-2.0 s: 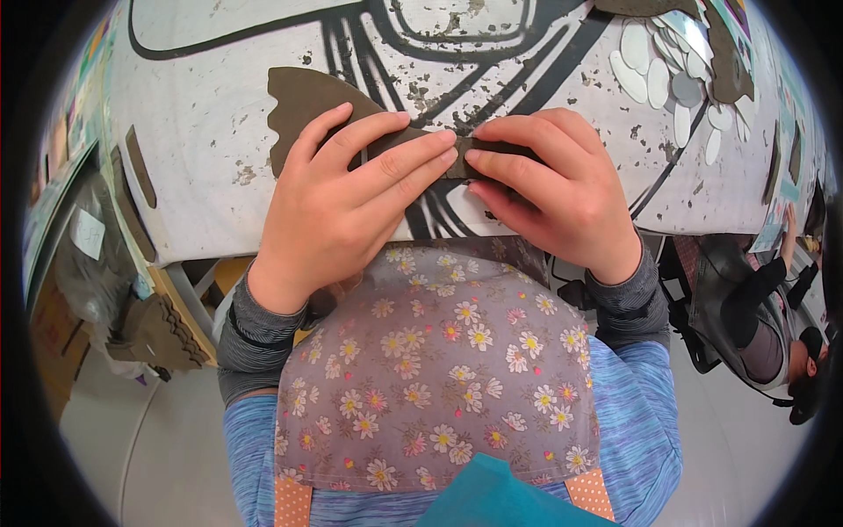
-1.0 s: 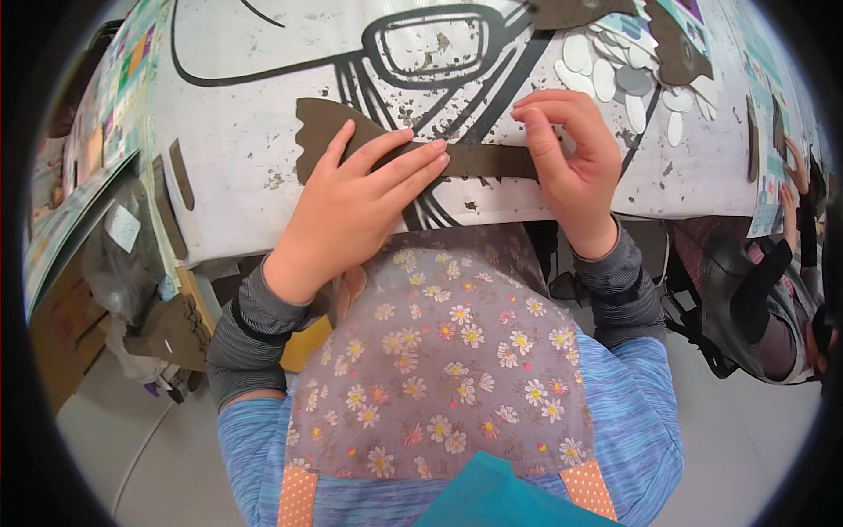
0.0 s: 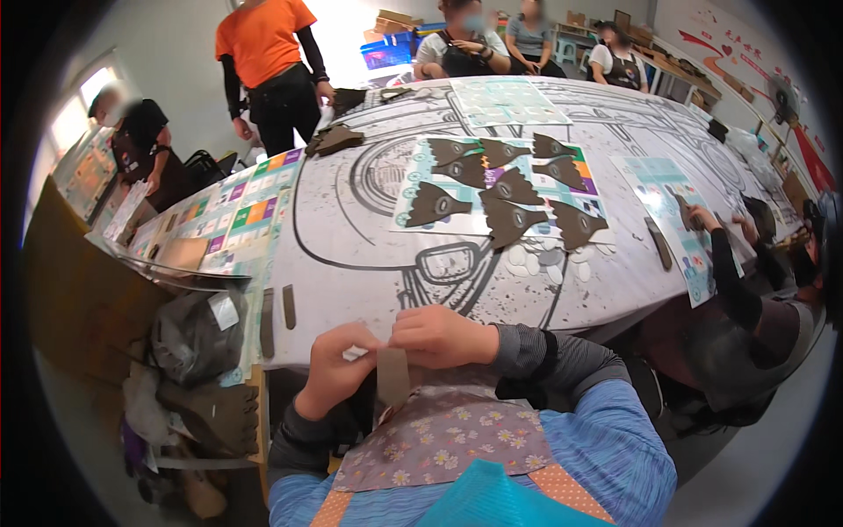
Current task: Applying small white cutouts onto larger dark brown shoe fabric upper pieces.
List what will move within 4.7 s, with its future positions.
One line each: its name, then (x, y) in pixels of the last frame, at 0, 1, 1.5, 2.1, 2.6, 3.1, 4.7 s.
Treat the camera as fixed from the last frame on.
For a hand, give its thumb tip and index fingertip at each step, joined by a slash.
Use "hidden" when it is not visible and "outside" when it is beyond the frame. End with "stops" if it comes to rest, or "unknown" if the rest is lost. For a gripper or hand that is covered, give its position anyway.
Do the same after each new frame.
dark brown scalloped shoe upper with long strap: (391, 378) (366, 404) (237, 422) (230, 417) (213, 413) (230, 411) (225, 399)
left hand: (382, 352)/(377, 348) (354, 412)/(345, 413) (187, 404)/(199, 414) (189, 406)/(193, 418) (243, 393)/(225, 390) (211, 393)/(178, 398) (369, 204)/(377, 202)
right hand: (396, 357)/(399, 346) (380, 391)/(359, 394) (393, 374)/(390, 361) (465, 337)/(468, 330) (469, 330)/(468, 324) (477, 324)/(478, 318) (610, 205)/(601, 205)

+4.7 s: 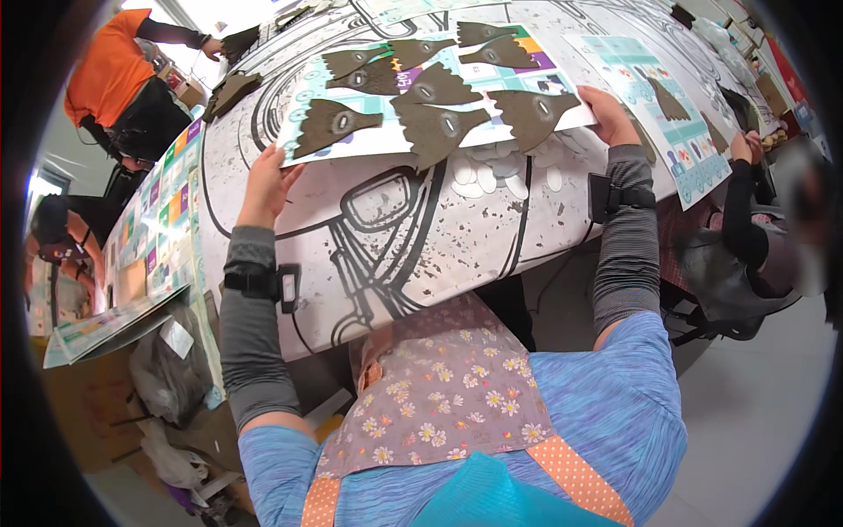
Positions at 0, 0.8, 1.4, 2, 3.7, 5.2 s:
colorful printed board with brown shoe uppers: (432, 95) (381, 212) (380, 221) stops
small white oval cutout: hidden hidden (576, 141) (539, 172) (500, 237) (496, 226)
left hand: (278, 148)/(288, 141) (243, 331)/(242, 319) (311, 306)/(315, 286) (478, 288)/(493, 261) (478, 290)/(505, 256) (407, 315)/(407, 292)
right hand: (575, 88)/(564, 88) (560, 141)/(573, 125) (577, 150)/(584, 143) (556, 167)/(552, 159) (500, 225)/(508, 206) (513, 158)/(501, 143)

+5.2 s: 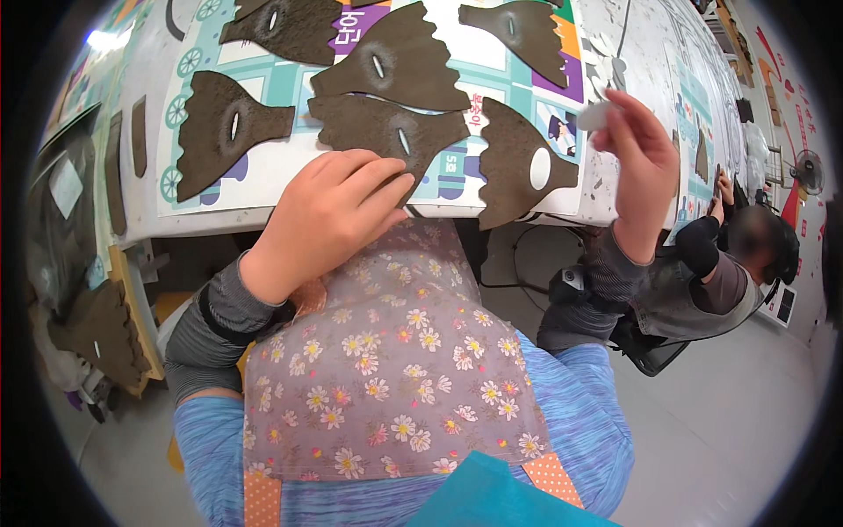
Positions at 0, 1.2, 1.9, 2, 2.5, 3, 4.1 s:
small white oval cutout: (594, 117) (416, 155) stops
small white oval cutout: hidden hidden hidden hidden hidden (623, 93) (213, 117)
left hand: (385, 215)/(405, 185) (373, 215)/(416, 176) (377, 220)/(414, 178) (386, 217)/(410, 173) (349, 188)/(360, 155) (208, 179)/(210, 165) (242, 159)/(233, 157)
right hand: (609, 113)/(605, 91) (416, 136)/(428, 132) (421, 121)/(452, 92) (455, 90)/(479, 75) (607, 99)/(617, 96) (624, 104)/(628, 108) (251, 73)/(266, 78)

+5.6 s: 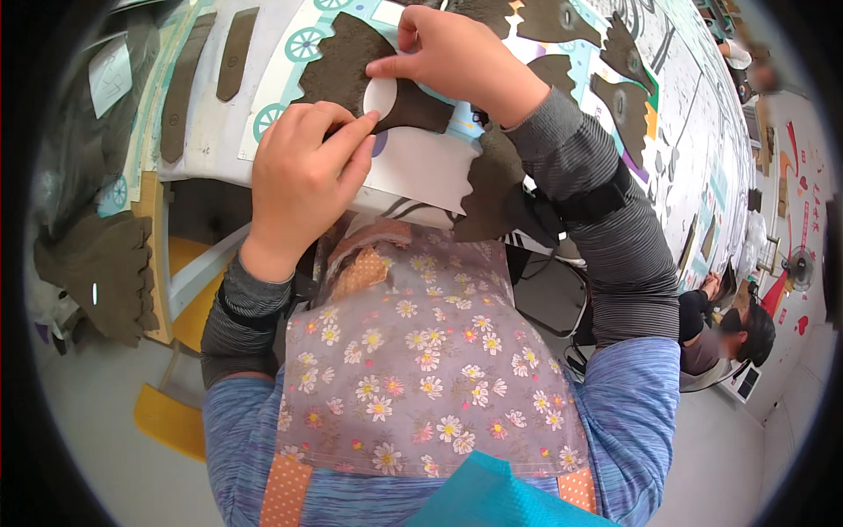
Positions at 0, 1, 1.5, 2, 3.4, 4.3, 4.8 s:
small white oval cutout: hidden (643, 175) (654, 185) (698, 150) (520, 106) (516, 104) (511, 99)
left hand: (359, 138)/(369, 118) (283, 99)/(286, 80) (294, 102)/(304, 80) (470, 181)/(495, 175) (490, 149)/(519, 128) (487, 151)/(524, 126) (477, 133)/(509, 108)
right hand: (372, 66)/(414, 46) (643, 184)/(648, 174) (661, 188)/(658, 180) (698, 159)/(697, 147) (520, 88)/(517, 89) (506, 96)/(531, 74) (617, 79)/(600, 82)

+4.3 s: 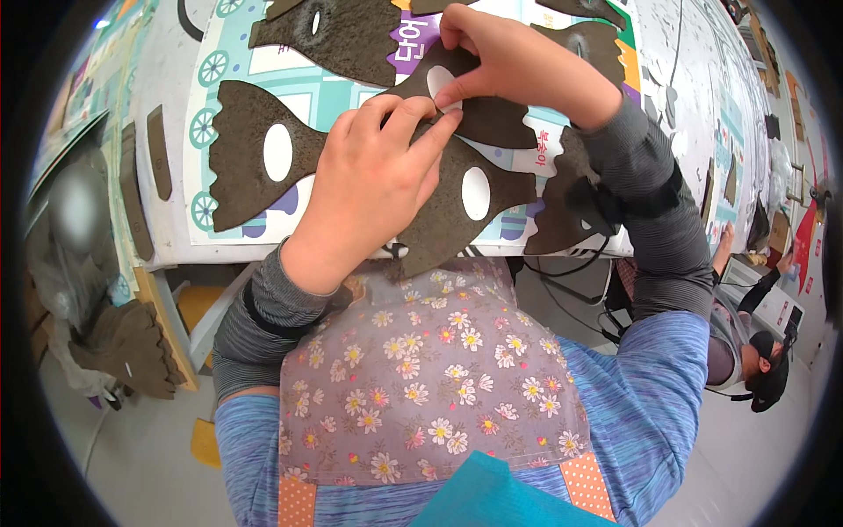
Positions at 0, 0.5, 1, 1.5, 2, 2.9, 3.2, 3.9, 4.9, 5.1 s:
small white oval cutout: (443, 87) (432, 85) (432, 84) (419, 84) (431, 88) stops
small white oval cutout: hidden hidden hidden hidden (641, 161) (663, 77) (610, 30) (561, 49) (557, 54) (556, 55)
left hand: (421, 152)/(454, 113) (404, 135)/(434, 96) (404, 104)/(413, 81) (410, 57)/(399, 49) (364, 24)/(362, 30) (342, 217)/(391, 169) (528, 135)/(547, 100) (537, 143)/(545, 76) (544, 138)/(561, 68) (541, 136)/(557, 69)
right hand: (431, 81)/(457, 43) (557, 20)/(542, 28) (686, 158)/(672, 142) (657, 193)/(645, 178) (653, 176)/(648, 166) (678, 92)/(672, 78) (628, 39)/(618, 23) (568, 30)/(560, 30) (551, 37)/(548, 33) (549, 38)/(553, 34)

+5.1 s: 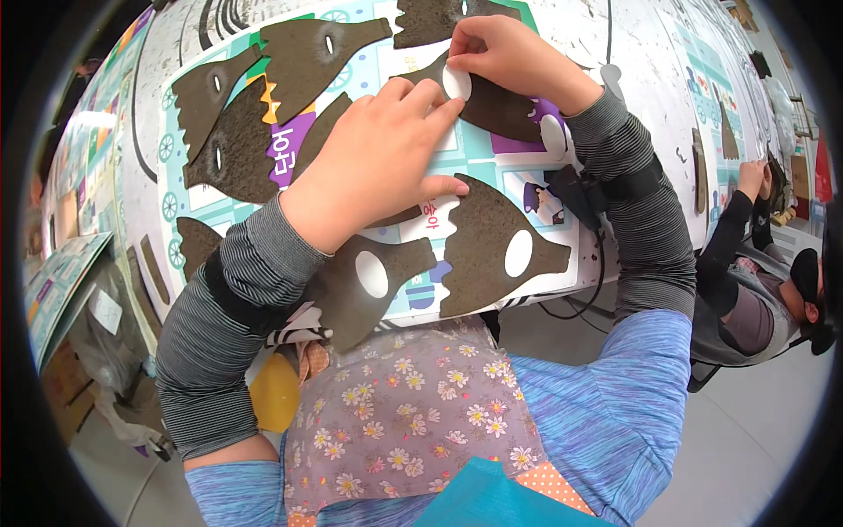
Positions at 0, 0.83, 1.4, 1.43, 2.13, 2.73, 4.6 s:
small white oval cutout: (552, 136) (550, 130) (540, 52) (510, 38) (219, 144) (209, 159) (218, 148)
left hand: (455, 179)/(454, 101) (456, 162)/(481, 71) (279, 221)/(269, 192) (256, 211)/(245, 187) (243, 197)/(230, 177) (243, 191)/(227, 163) (223, 182)/(211, 152)
right hand: (450, 63)/(457, 55) (551, 114)/(572, 108) (549, 59)/(550, 45) (524, 34)/(517, 17) (229, 110)/(241, 103) (233, 117)/(243, 110) (603, 78)/(612, 82)

